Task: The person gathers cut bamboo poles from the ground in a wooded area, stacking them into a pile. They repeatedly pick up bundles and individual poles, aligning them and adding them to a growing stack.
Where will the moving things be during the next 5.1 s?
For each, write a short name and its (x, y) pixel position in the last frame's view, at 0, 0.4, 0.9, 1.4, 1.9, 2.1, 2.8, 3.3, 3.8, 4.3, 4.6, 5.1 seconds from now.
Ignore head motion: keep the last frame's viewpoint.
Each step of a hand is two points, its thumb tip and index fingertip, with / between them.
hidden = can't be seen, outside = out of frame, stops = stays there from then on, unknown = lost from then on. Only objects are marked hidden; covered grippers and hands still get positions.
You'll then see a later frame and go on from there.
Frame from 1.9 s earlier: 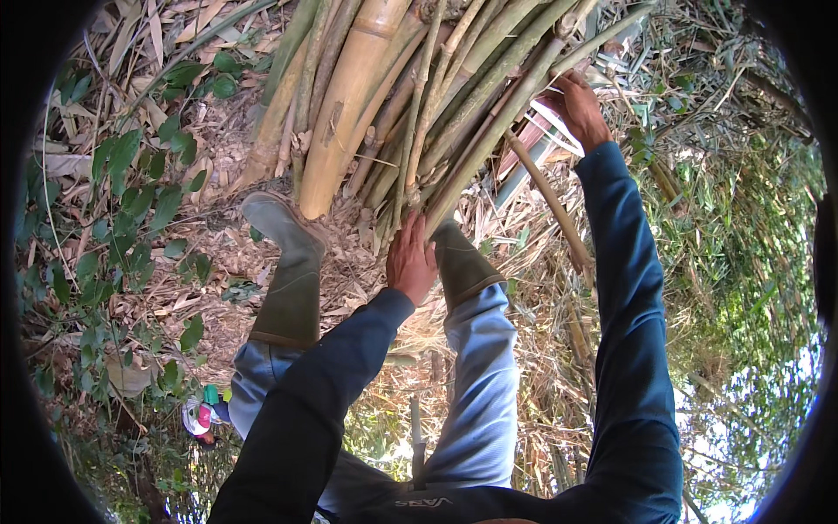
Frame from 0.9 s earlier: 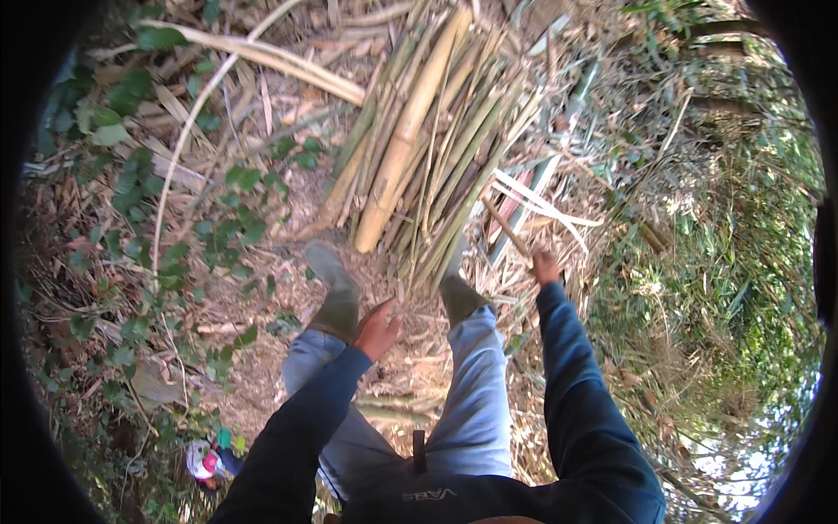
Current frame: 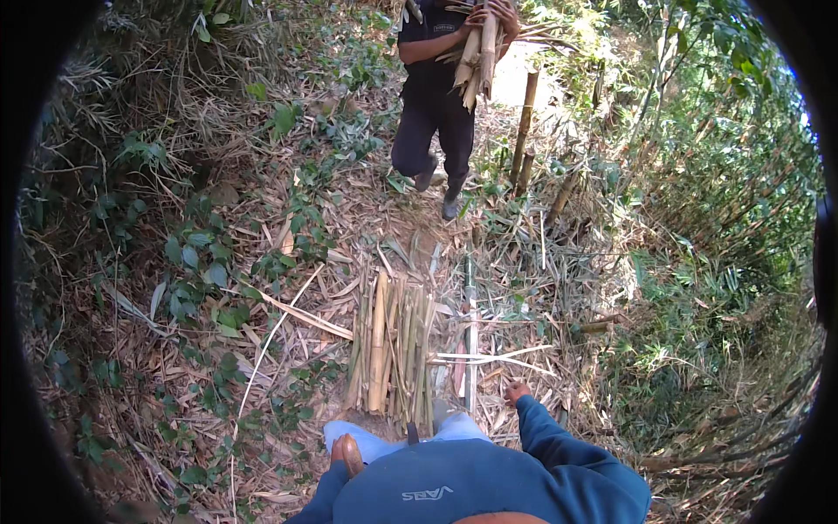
left hand: (356, 443)/(348, 438) (357, 441)/(349, 439) (353, 367)/(347, 362) (374, 364)/(367, 359) (347, 401)/(343, 400) (348, 424)/(341, 423) (359, 424)/(352, 424) (352, 453)/(345, 449) (366, 469)/(353, 464) (364, 475)/(342, 474) (372, 473)/(344, 475) (380, 491)/(359, 488)
right hand: (505, 390)/(503, 390) (507, 417)/(507, 417) (508, 387)/(506, 386) (505, 423)/(504, 423) (504, 416)/(503, 415) (504, 410)/(503, 410) (509, 408)/(506, 408) (492, 426)/(495, 418) (408, 392)/(403, 388) (453, 398)/(454, 400) (420, 399)/(422, 400) (415, 390)/(421, 391)

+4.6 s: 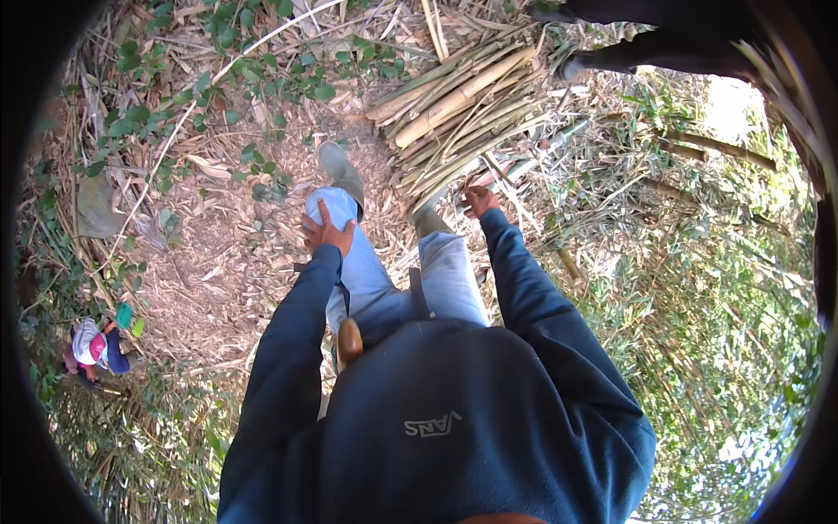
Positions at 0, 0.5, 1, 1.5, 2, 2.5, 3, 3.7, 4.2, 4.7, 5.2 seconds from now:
left hand: (352, 222)/(319, 200) (343, 248)/(323, 226) (337, 238)/(318, 216) (332, 236)/(316, 214) (331, 236)/(315, 213) (334, 220)/(318, 197) (311, 179)/(297, 161) (248, 199)/(252, 197) (250, 178)/(253, 177) (283, 109)/(285, 109) (272, 115)/(276, 116)
right hand: (467, 191)/(463, 190) (448, 159)/(450, 165) (426, 177)/(435, 180) (426, 164)/(435, 179) (430, 163)/(435, 174) (424, 168)/(429, 179) (423, 175)/(430, 179) (422, 268)/(422, 263) (408, 353)/(404, 349) (394, 332)/(388, 327) (386, 325)/(383, 319)

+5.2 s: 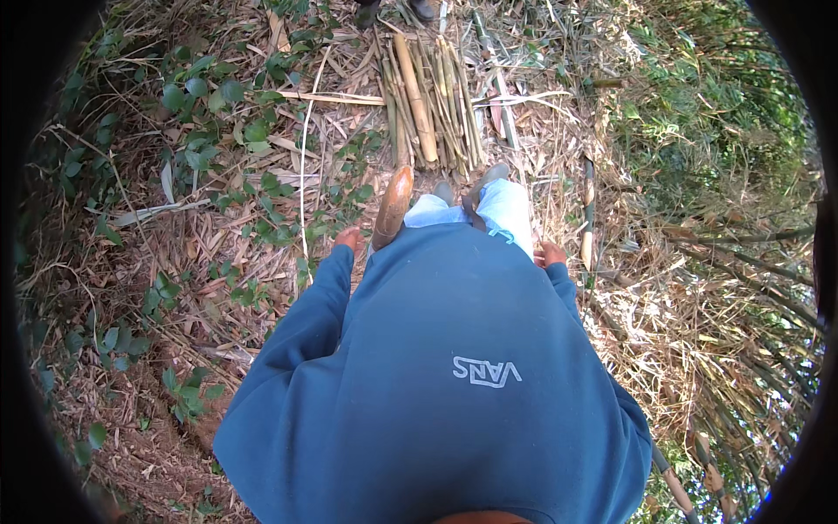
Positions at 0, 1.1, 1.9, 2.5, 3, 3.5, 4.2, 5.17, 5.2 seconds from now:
bundle of cut bamboo poles: (440, 103) (440, 103) (440, 103) (440, 103) (440, 103) (440, 103) (454, 82) stops
left hand: (357, 227)/(359, 227) (383, 235)/(384, 235) (398, 257)/(398, 256) (406, 274)/(406, 272) (395, 280)/(396, 277) (388, 112)/(375, 119) (438, 94)/(413, 90) (435, 100)/(413, 94) (435, 101)/(412, 94)
right hand: (544, 241)/(540, 242) (564, 221)/(559, 219) (569, 239)/(564, 240) (569, 234)/(564, 234) (563, 211)/(560, 212) (492, 111)/(490, 116) (449, 102)/(455, 102) (449, 116)/(452, 114) (448, 116)/(451, 114)

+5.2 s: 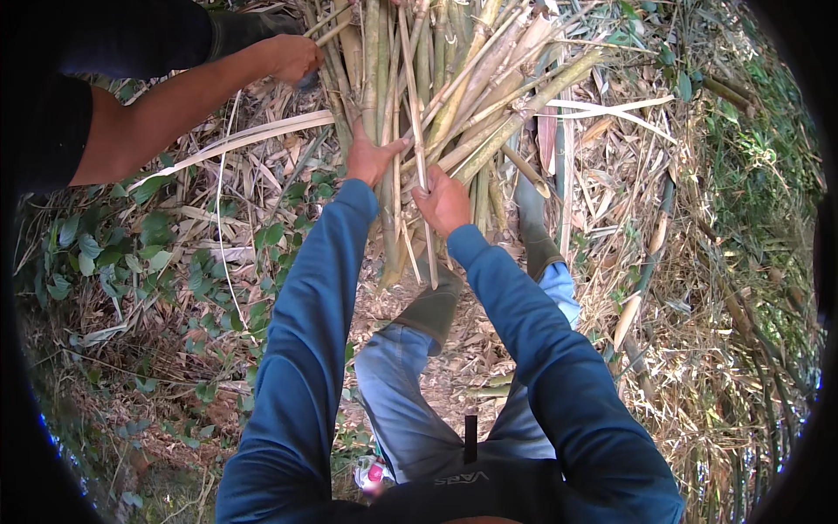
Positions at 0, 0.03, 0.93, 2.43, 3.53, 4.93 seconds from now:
bundle of cut bamboo poles: (432, 111) (433, 111) (446, 112) (425, 122) (345, 169) (344, 144)
left hand: (403, 140)/(365, 120) (402, 140)/(363, 120) (407, 131)/(378, 107) (410, 137)/(390, 115) (346, 219)/(327, 198) (346, 232)/(329, 215)
right hand: (420, 189)/(430, 180) (418, 189)/(429, 181) (451, 148)/(486, 150) (457, 144)/(450, 142) (363, 220)/(373, 208) (363, 228)/(372, 215)

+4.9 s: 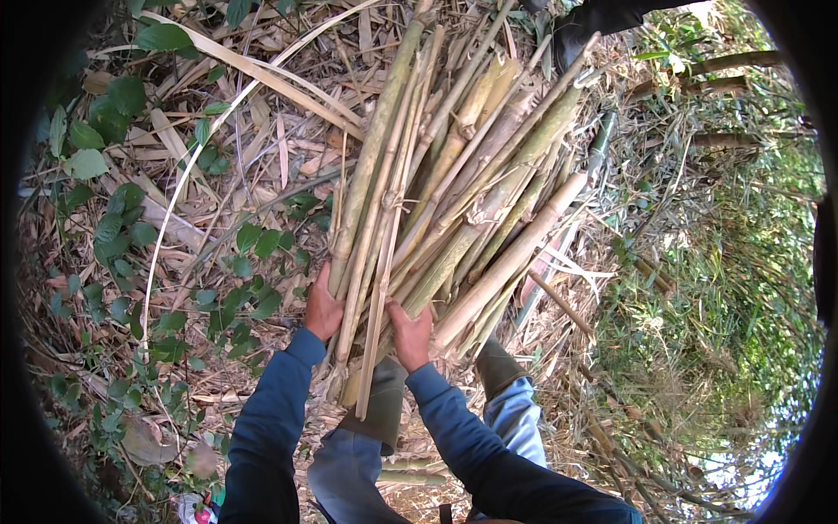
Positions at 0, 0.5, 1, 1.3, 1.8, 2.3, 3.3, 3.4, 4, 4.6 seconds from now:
bundle of cut bamboo poles: (432, 203) (406, 205) (409, 216) (415, 214) (409, 199) (414, 200) (456, 210) (452, 209) (459, 206) (452, 164)
left hand: (360, 292)/(340, 259) (354, 252)/(336, 222) (348, 238)/(332, 229) (345, 208)/(326, 209) (345, 211)/(323, 199) (370, 246)/(324, 214) (444, 262)/(440, 253) (441, 256)/(437, 246) (427, 232)/(420, 216) (430, 237)/(422, 220)
right hand: (392, 300)/(401, 288) (392, 272)/(408, 258) (460, 281)/(469, 268) (473, 244)/(483, 233) (468, 190)/(508, 186) (473, 144)/(501, 141) (491, 283)/(502, 274) (490, 295)/(503, 289) (443, 286)/(453, 281) (497, 203)/(510, 203)

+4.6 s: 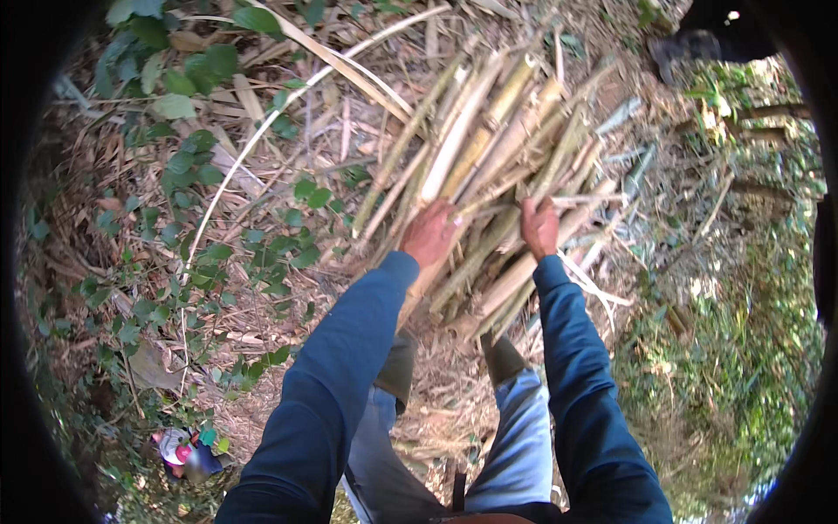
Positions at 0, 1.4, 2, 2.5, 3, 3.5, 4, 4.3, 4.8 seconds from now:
bundle of cut bamboo poles: (484, 164) (456, 196) (442, 250) stops
slim tan bamboo pole: (399, 186) (399, 186) (404, 164) (362, 162) (595, 258) (532, 238) (526, 247) stops
olive green bamboo pole: hidden (496, 216) (496, 216) (496, 216) (496, 216) (496, 216) (496, 244) (507, 243) (489, 260)
left hand: (456, 222)/(452, 208) (440, 254)/(436, 230) (384, 198)/(378, 184) (367, 242)/(372, 238) (490, 323)/(492, 311) (400, 342)/(402, 337) (453, 335)/(431, 325) (455, 333)/(437, 325) (436, 348)/(420, 337)
right hand: (520, 204)/(532, 207) (538, 143)/(534, 148) (531, 189)/(527, 193) (540, 226)/(544, 223) (542, 305)/(539, 301) (498, 274)/(504, 270) (509, 285)/(510, 286) (510, 304)/(516, 299) (497, 268)/(502, 276)

